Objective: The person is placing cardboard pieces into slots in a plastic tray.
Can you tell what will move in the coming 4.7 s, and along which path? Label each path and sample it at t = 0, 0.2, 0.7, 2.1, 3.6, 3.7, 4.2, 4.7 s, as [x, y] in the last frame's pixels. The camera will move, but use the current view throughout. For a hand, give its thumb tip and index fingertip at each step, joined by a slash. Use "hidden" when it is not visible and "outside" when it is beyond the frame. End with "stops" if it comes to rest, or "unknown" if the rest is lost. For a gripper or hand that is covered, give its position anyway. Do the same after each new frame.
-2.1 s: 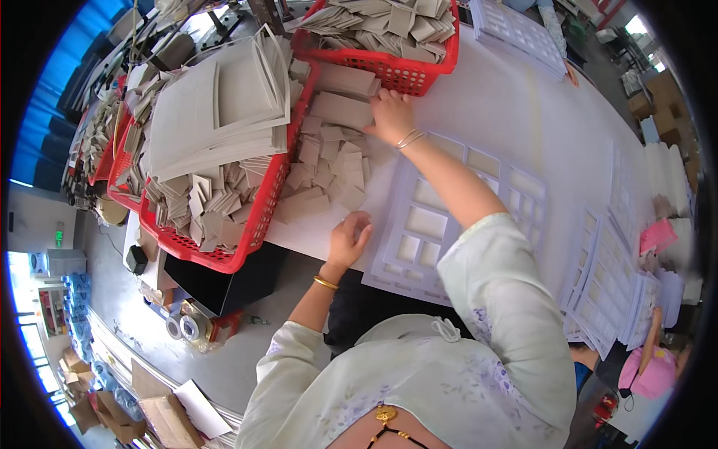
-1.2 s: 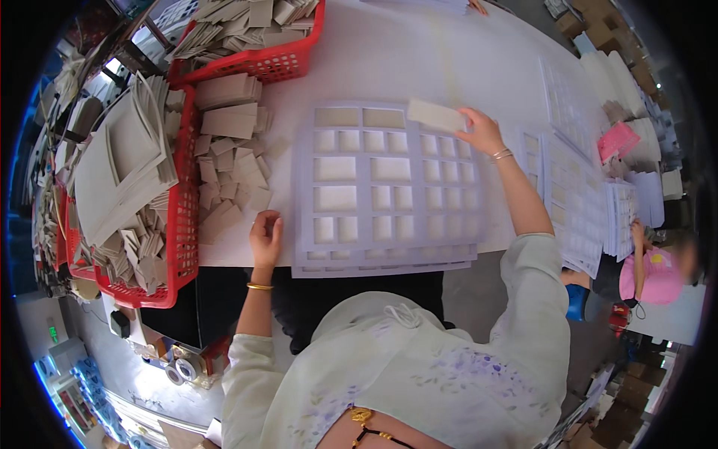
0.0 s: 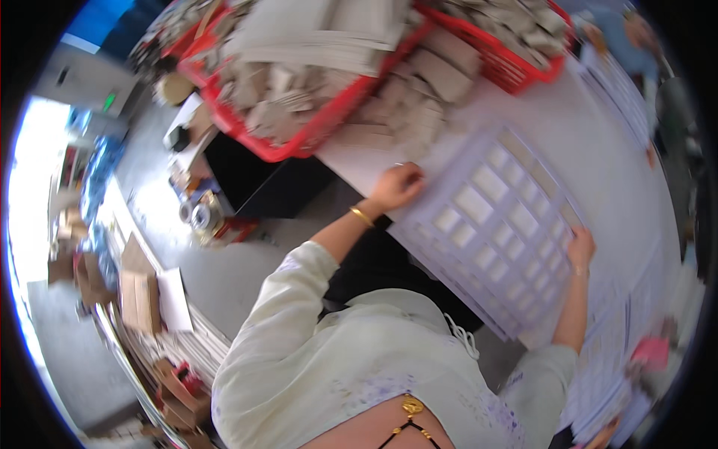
small cardboard square: hidden hidden [241, 77] [482, 149] hidden hidden hidden hidden
left hand: [420, 185]/[419, 177] [417, 188]/[415, 182] [251, 77]/[235, 71] [477, 142]/[480, 136] [273, 79]/[275, 69] [278, 88]/[275, 78] [296, 124]/[287, 119] [268, 102]/[265, 97]
right hand: [575, 240]/[573, 229] [577, 233]/[575, 225] [332, 119]/[326, 106] [528, 182]/[530, 176] [493, 136]/[495, 139] [403, 102]/[405, 103] [313, 119]/[317, 114] [379, 104]/[381, 99]

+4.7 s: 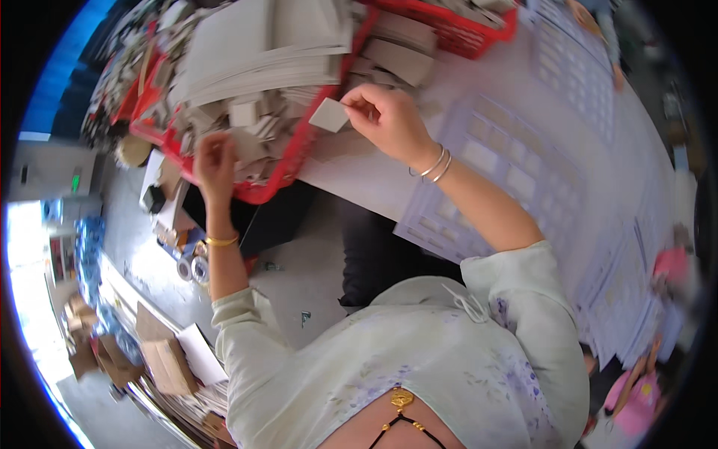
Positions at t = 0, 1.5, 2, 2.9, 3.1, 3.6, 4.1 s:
small cardboard square: [245, 146] [514, 150] stops
small cardboard square: [330, 114] [529, 160] stops
medium cardboard rectangle: hidden hidden hidden hidden [350, 145] [351, 155] [353, 184]
left hand: [232, 141]/[228, 137] [496, 163]/[502, 161] [272, 166]/[276, 156] [349, 187]/[351, 170] [347, 164]/[336, 139] [348, 177]/[336, 152] [339, 193]/[339, 183]
right hand: [351, 112]/[351, 107] [526, 161]/[527, 155] [537, 171]/[534, 169] [372, 156]/[363, 138] [392, 147]/[387, 139] [383, 161]/[377, 153] [366, 175]/[353, 153]

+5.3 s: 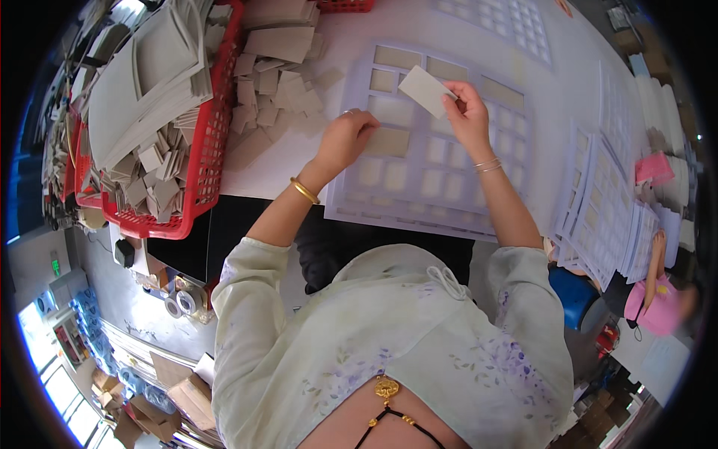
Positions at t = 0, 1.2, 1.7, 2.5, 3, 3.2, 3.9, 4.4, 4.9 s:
medium cardboard rectangle: [426, 91] [385, 111] [379, 113] [386, 109] stops
small cardboard square: hidden hidden hidden [318, 144] [360, 158] [370, 167] [369, 167] [365, 162] [367, 171]
small cardboard square: [330, 79] [330, 79] [330, 79] [323, 80] [402, 113] [410, 166] [393, 174] stops
left hand: [369, 130]/[373, 125] [360, 152]/[370, 148] [312, 134]/[302, 119] [314, 149]/[307, 142] [359, 162]/[358, 151] [368, 162]/[369, 156] [365, 184]/[372, 179] [369, 194]/[387, 185] [335, 184]/[341, 154]
right hand: [443, 96]/[445, 84] [405, 110]/[405, 108] [370, 99]/[373, 100] [333, 85]/[330, 78] [407, 108]/[400, 97] [416, 160]/[420, 156] [398, 175]/[401, 171] [492, 171]/[499, 158] [533, 212]/[530, 212]

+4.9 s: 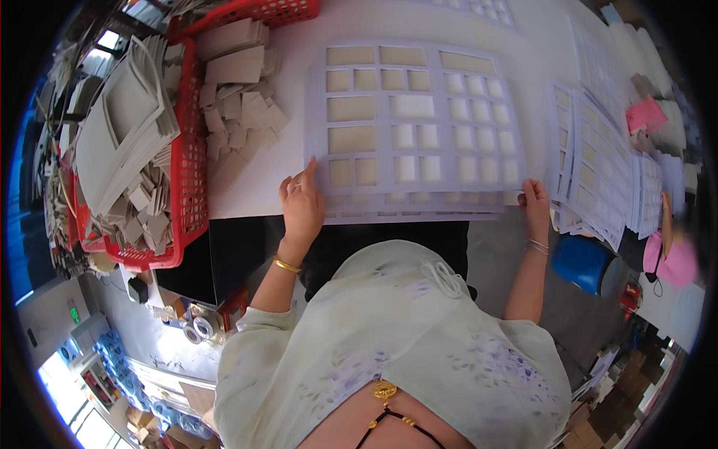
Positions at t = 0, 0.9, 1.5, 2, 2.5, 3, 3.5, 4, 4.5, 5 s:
lavender plastic slotted tray: [413, 118] [587, 159] stops
long grey cardboard strip: [234, 66] [234, 66] [232, 71] [279, 53] [452, 72] [464, 81] [461, 81] [452, 80] [455, 78] [461, 82]
left hand: [313, 191]/[313, 161] [308, 194]/[312, 162] [316, 186]/[315, 161] [318, 186]/[318, 161] [312, 189]/[315, 163] [306, 196]/[314, 165] [306, 197]/[313, 164] [306, 196]/[313, 166] [315, 188]/[317, 162] [169, 216]/[152, 206]
right hand: [523, 181]/[520, 182] [618, 170]/[625, 171] [268, 81]/[264, 61] [315, 65]/[318, 37] [475, 92]/[477, 71] [486, 99]/[483, 77] [493, 83]/[482, 70] [470, 91]/[458, 78] [465, 88]/[455, 87] [244, 114]/[235, 113]

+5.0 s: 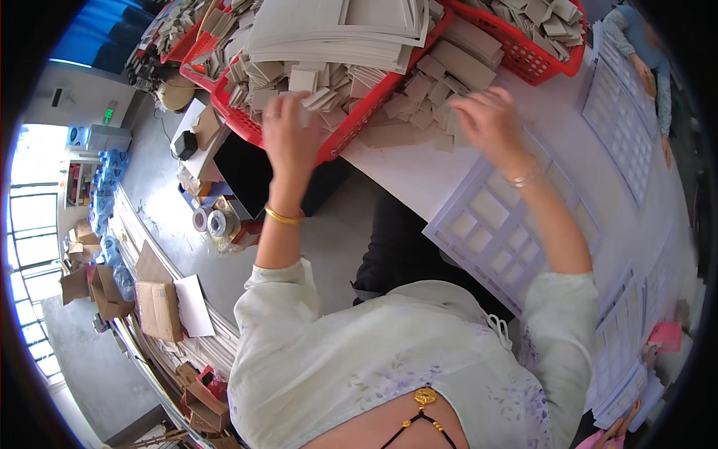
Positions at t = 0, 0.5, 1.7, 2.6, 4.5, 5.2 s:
small cardboard square: hidden [305, 126] [474, 147] [499, 157] hidden [511, 158]
small cardboard square: hidden hidden hidden hidden [285, 109] [527, 164]
small cardboard square: hidden hidden hidden hidden [493, 153] [550, 206]
left hand: [320, 122]/[315, 100] [311, 128]/[303, 115] [470, 142]/[472, 132] [497, 152]/[505, 153] [275, 107]/[270, 111] [517, 154]/[520, 144]
right hand: [461, 114]/[455, 107] [312, 109]/[317, 94] [536, 175]/[538, 175] [523, 178]/[523, 176] [504, 160]/[504, 157] [555, 204]/[554, 200]

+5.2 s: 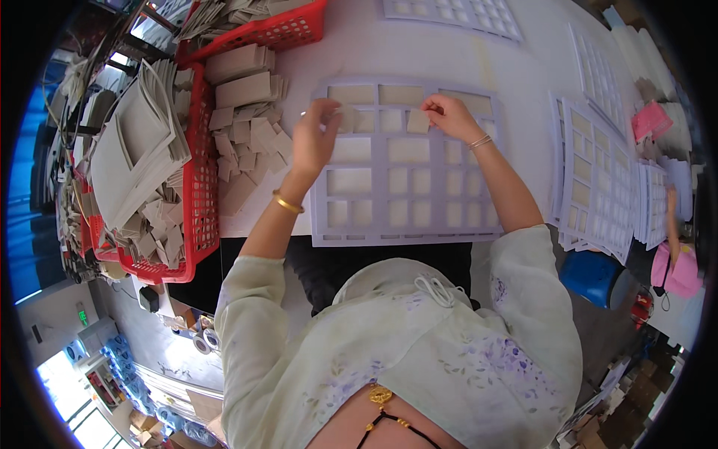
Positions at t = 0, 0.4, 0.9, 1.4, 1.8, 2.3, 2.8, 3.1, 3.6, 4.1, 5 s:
small cardboard square: [346, 117] [385, 118] [392, 122] stops
medium cardboard rectangle: hidden hidden hidden hidden [244, 189] [255, 215] [251, 213] [339, 180] [354, 181] stops
medium cardboard rectangle: hidden hidden hidden hidden hidden [248, 177] [262, 174] [371, 121] [365, 143] [348, 149] [342, 150]
left hand: [335, 115]/[330, 105] [378, 110]/[380, 104] [384, 117]/[389, 116] [369, 136]/[379, 127] [253, 199]/[235, 187] [266, 227]/[245, 218] [266, 222]/[245, 215] [328, 195]/[326, 178] [348, 194]/[346, 176] [336, 205]/[335, 191] [326, 193]/[327, 183]
right hand: [426, 113]/[422, 110] [419, 122]/[420, 114] [419, 124]/[421, 120] [425, 122]/[426, 122] [375, 113]/[373, 111] [280, 199]/[260, 190] [287, 183]/[279, 170] [381, 137]/[385, 120] [385, 151]/[388, 136] [365, 160]/[364, 148] [352, 147]/[344, 139]

